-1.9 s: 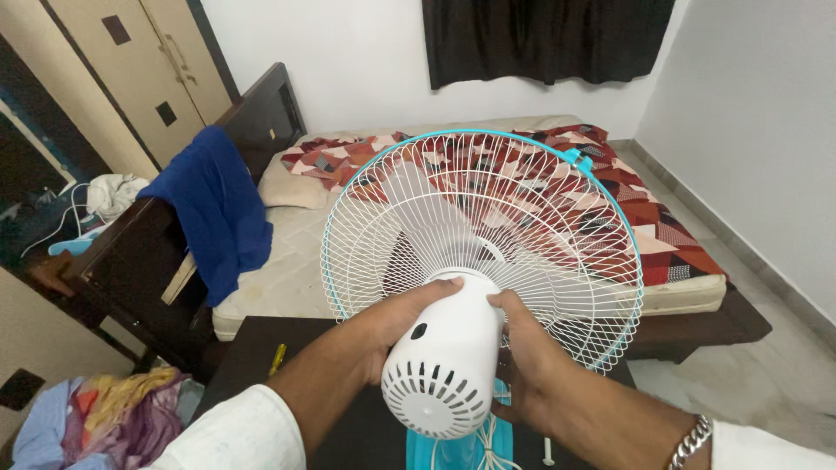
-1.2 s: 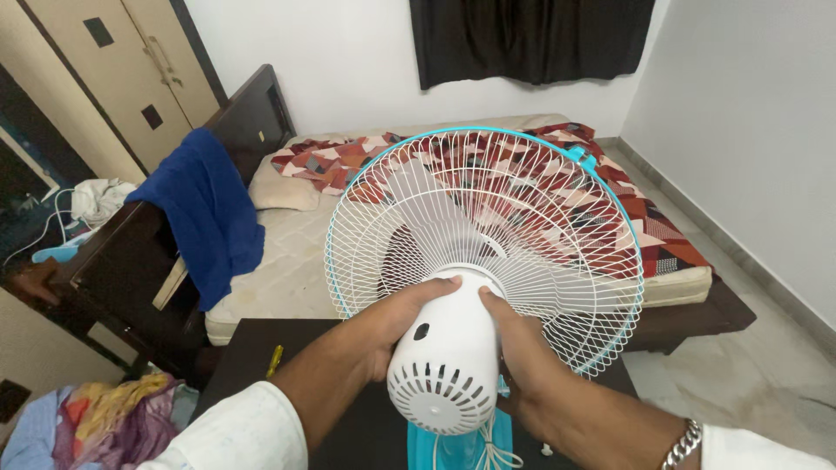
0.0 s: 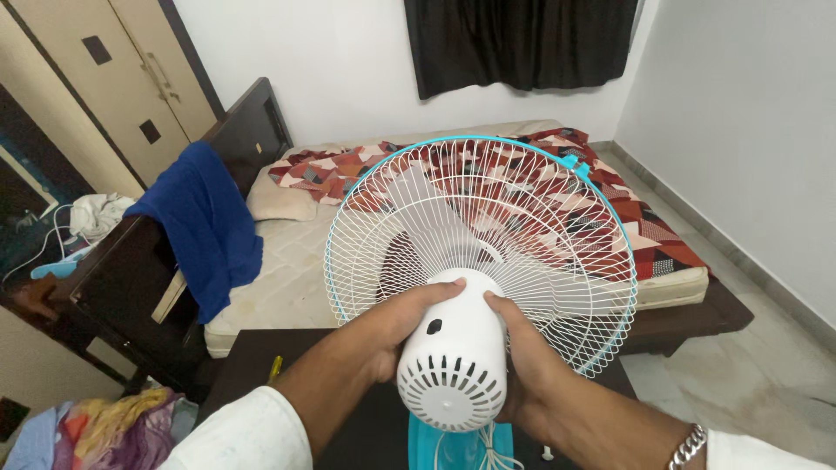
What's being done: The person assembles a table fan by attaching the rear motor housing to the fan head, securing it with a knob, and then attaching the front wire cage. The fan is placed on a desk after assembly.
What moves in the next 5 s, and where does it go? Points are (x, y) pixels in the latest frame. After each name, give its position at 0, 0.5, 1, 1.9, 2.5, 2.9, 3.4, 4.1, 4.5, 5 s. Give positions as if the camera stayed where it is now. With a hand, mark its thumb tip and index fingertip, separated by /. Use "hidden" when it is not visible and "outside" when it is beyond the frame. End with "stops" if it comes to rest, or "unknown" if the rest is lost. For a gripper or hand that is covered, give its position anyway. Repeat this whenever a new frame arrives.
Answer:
small white plastic knob: (547, 452) (547, 452) (547, 452) (547, 452) (547, 452) (555, 462) (547, 444) (578, 296) (540, 288) (524, 305)
turquoise table fan with white wire cage: (477, 266) (477, 264) (479, 267) (487, 275) (494, 284) (502, 289) (493, 287) (488, 286) stops
left hand: (460, 286)/(475, 306) (459, 279)/(479, 305) (460, 324)/(443, 297) (454, 339)/(423, 290) (452, 352)/(424, 301) (453, 367)/(417, 319) (454, 363)/(431, 313) (456, 346)/(413, 301) (449, 328)/(423, 302) (441, 327)/(410, 305)
right hand: (490, 294)/(450, 331) (492, 288)/(448, 329) (498, 289)/(447, 329) (668, 435)/(671, 428) outside/(544, 433) outside/(547, 459) (548, 443)/(553, 432) (561, 280)/(540, 256) (515, 278)/(497, 256) (495, 288)/(475, 262)

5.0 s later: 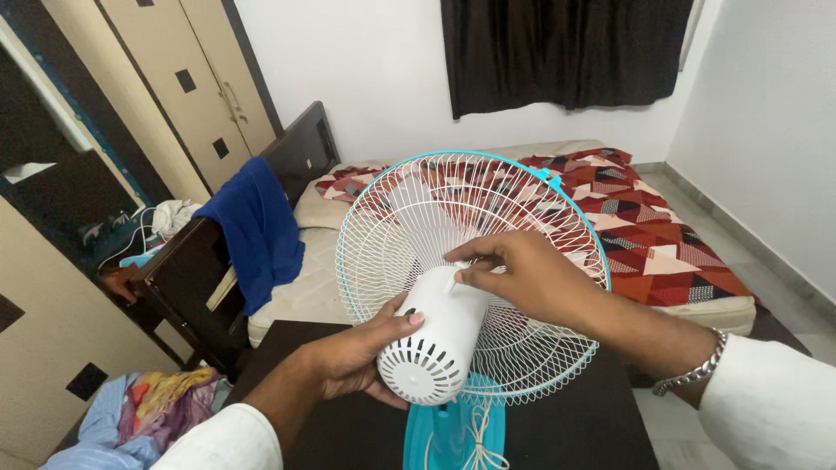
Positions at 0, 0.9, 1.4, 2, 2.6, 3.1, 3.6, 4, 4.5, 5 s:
small white plastic knob: (456, 282) (430, 266) (404, 261) (345, 290) (314, 280) (288, 272) (273, 269) (262, 266) (249, 263) (218, 248)
turquoise table fan with white wire cage: (468, 278) (463, 275) (460, 276) (457, 275) (448, 273) (442, 270) (438, 269) stops
left hand: (417, 312)/(403, 299) (428, 317)/(424, 290) (431, 323)/(424, 289) (423, 343)/(429, 295) (420, 343)/(416, 294) (421, 349)/(422, 289) (417, 347)/(427, 292) stops
right hand: (462, 280)/(451, 259) (457, 267)/(443, 252) (447, 267)/(429, 249) (418, 313)/(397, 296) (422, 316)/(398, 301) (417, 316)/(412, 297) (404, 314)/(410, 298) (414, 313)/(396, 304) (402, 313)/(431, 304) (395, 319)/(396, 284)

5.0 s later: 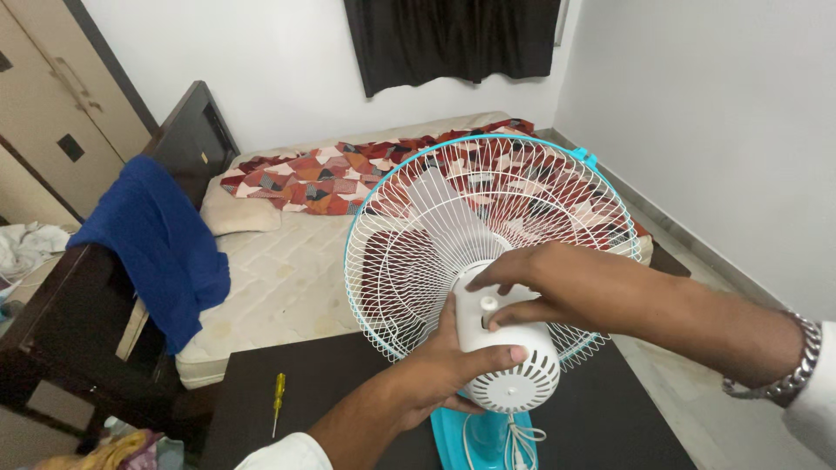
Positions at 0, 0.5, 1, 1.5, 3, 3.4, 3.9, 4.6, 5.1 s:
right hand: (495, 328)/(471, 289) (501, 319)/(484, 298) (495, 323)/(478, 286) (490, 328)/(494, 288) (500, 316)/(474, 296) (499, 315)/(469, 303) (487, 311)/(475, 298) (501, 317)/(470, 297) (500, 311)/(473, 300)

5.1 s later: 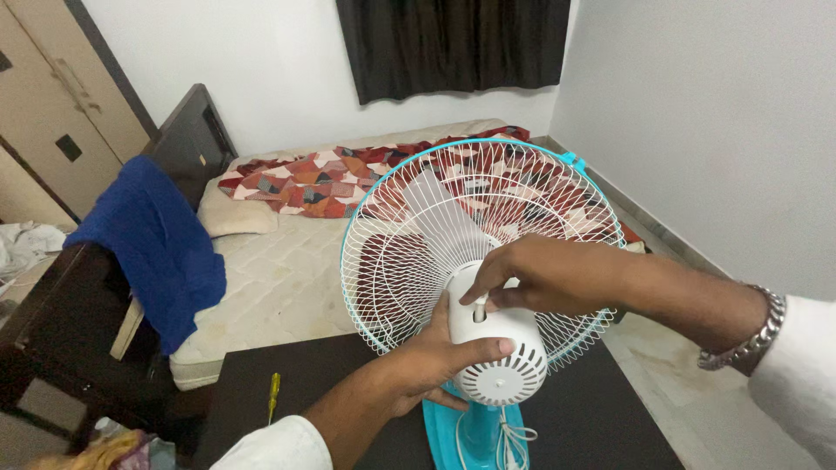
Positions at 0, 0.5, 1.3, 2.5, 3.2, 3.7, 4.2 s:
left hand: (510, 342)/(451, 291) (510, 350)/(461, 289) (511, 349)/(459, 286) (513, 355)/(461, 288) (501, 372)/(480, 296) (503, 369)/(477, 293) (503, 368)/(473, 285)
right hand: (494, 310)/(468, 300) (488, 314)/(467, 297) (480, 311)/(480, 294) (484, 316)/(464, 304) (481, 316)/(469, 306) (490, 324)/(463, 319) (491, 324)/(463, 314)

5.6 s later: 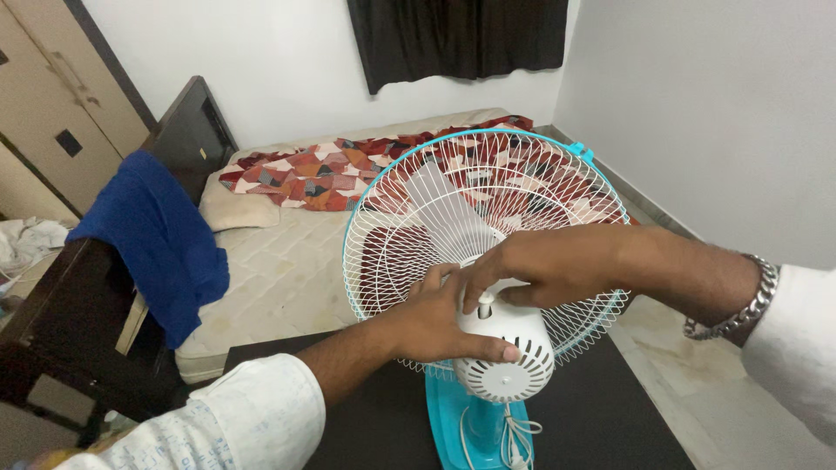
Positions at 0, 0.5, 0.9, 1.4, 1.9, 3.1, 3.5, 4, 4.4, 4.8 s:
white vented motor housing: (504, 333) (503, 333) (505, 333) (504, 334) (513, 336) (540, 339) (545, 334) (552, 332) (553, 328) (540, 327)
small white plastic knob: (485, 303) (484, 304) (486, 303) (487, 309) (485, 305) (489, 299) hidden hidden hidden (503, 303)
turquoise table fan with white wire cage: (487, 256) (487, 257) (491, 256) (494, 258) (506, 255) (528, 256) (525, 254) (532, 253) (534, 250) (511, 255)
left hand: (505, 361)/(475, 283) (504, 363)/(479, 279) (507, 363)/(488, 286) (507, 371)/(475, 265) (485, 311)/(481, 299) (496, 303)/(467, 303) (499, 291)/(456, 305) (511, 294)/(487, 289) (506, 292)/(470, 301) (473, 263)/(420, 287)
right hand: (500, 320)/(468, 313) (499, 309)/(467, 303) (485, 314)/(476, 306) (497, 318)/(472, 270) (529, 393)/(487, 284) (524, 384)/(492, 274) (528, 380)/(497, 274) (533, 381)/(498, 277) (531, 379)/(500, 275) (528, 346)/(508, 266)

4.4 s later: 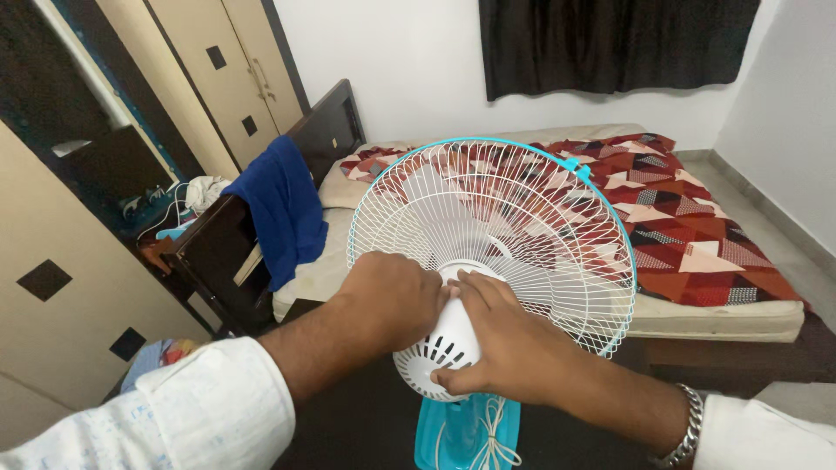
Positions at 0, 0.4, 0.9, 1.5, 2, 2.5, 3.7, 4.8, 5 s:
turquoise table fan with white wire cage: (486, 265) (474, 267) (478, 263) (465, 280) stops
left hand: (447, 299)/(422, 300) (430, 265)/(397, 280) (446, 291)/(442, 290) (386, 326)/(385, 329) (396, 293)/(402, 287) (382, 201)/(357, 149) (463, 270)/(402, 216) (462, 253)/(405, 211) (487, 224)/(416, 192)
right hand: (444, 387)/(461, 285) (462, 358)/(484, 279) (491, 308)/(500, 287) (512, 323)/(513, 310) (554, 325)/(554, 332) (593, 246)/(630, 207) (585, 271)/(560, 240) (531, 222)/(526, 235) (518, 220)/(505, 230)

